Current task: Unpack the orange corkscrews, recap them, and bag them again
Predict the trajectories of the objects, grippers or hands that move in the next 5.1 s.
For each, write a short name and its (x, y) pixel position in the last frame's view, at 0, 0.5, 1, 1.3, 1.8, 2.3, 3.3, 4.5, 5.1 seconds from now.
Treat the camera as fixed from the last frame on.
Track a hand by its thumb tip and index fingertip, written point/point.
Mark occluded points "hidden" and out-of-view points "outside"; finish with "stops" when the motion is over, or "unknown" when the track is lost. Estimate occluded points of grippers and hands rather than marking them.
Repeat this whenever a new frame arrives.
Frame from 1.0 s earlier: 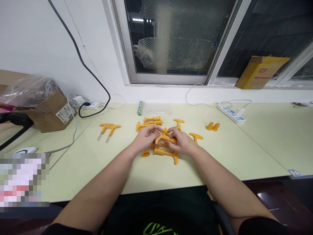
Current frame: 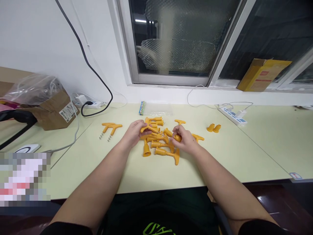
orange T-handle corkscrew: (150, 129) (125, 128) (124, 130) stops
orange corkscrew cap: (178, 138) (192, 125) (202, 125) (201, 123) (200, 124) (202, 125) hidden (208, 131) (208, 131)
orange T-handle corkscrew: (198, 138) (198, 138) (198, 138) (198, 138) (198, 138) (198, 138) (196, 137) (169, 141) (165, 129)
orange corkscrew cap: (195, 149) (195, 149) (195, 149) (195, 149) (195, 149) (195, 149) (196, 148) (186, 149) (176, 137)
left hand: (148, 124)/(145, 128) (130, 123)/(124, 122) (128, 128)/(118, 124) (126, 133)/(120, 126) (122, 133)/(121, 127) (138, 128)/(138, 125) (149, 135)/(148, 133) (163, 138)/(171, 136) (162, 131)/(160, 129)
right hand: (172, 139)/(174, 134) (188, 124)/(189, 122) (206, 123)/(207, 121) (202, 125)/(203, 123) (200, 129)/(200, 123) (202, 128)/(204, 126) (190, 137)/(194, 134) (173, 139)/(170, 137) (171, 137)/(171, 132)

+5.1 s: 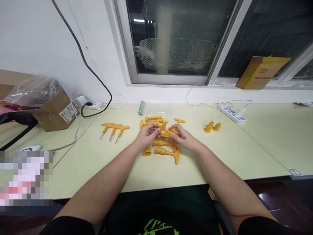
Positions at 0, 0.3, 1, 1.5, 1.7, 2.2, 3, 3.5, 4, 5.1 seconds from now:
orange T-handle corkscrew: (164, 129) (162, 127) (161, 134) (158, 132) (145, 123) (166, 139) (175, 131) (190, 128) (194, 129) (157, 132)
orange corkscrew cap: (175, 136) (175, 135) (174, 135) (172, 137) (178, 131) (167, 128) (149, 123) (129, 121) (128, 125) (167, 135)
left hand: (162, 130)/(160, 129) (161, 128)/(158, 124) (158, 132)/(162, 132) (158, 126)/(155, 133) (146, 117)/(145, 126) (166, 134)/(170, 140) (150, 122)/(148, 121) (134, 124)/(127, 116) (134, 128)/(130, 124) (163, 134)/(160, 128)
right hand: (171, 136)/(170, 131) (170, 136)/(169, 130) (169, 137)/(171, 134) (169, 139)/(170, 134) (173, 132)/(175, 128) (166, 133)/(171, 133) (176, 133)/(176, 129) (190, 131)/(192, 129) (195, 134)/(197, 131) (166, 139)/(166, 133)

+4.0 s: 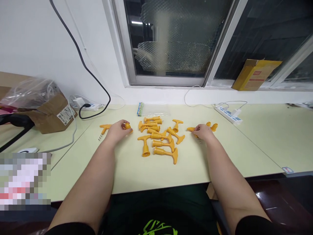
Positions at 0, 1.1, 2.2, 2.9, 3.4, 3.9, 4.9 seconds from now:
orange T-handle corkscrew: (192, 130) (156, 132) (128, 131) stops
orange corkscrew cap: (127, 126) (166, 135) (196, 130) stops
orange T-handle corkscrew: (168, 138) (168, 138) (168, 138) (168, 138) (169, 137) (163, 133) (152, 131)
orange corkscrew cap: (155, 136) (155, 136) (155, 136) (155, 136) (155, 136) (154, 130) (168, 132)
left hand: (133, 129)/(129, 125) (162, 135)/(159, 128) (130, 135)/(128, 131) (132, 130)/(129, 126) (149, 137)/(152, 135) (153, 134)/(154, 132) (152, 127)/(153, 126)
right hand: (193, 134)/(195, 132) (165, 139)/(165, 134) (195, 122)/(197, 117) unknown

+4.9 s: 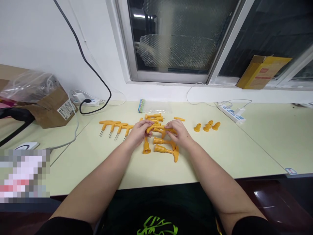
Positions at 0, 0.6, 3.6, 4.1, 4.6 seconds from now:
orange corkscrew cap: (169, 130) (169, 131) (197, 137) stops
left hand: (153, 124)/(154, 123) (152, 125)/(150, 127) (145, 133)/(146, 130) (142, 135)/(146, 130) (144, 139)/(148, 131)

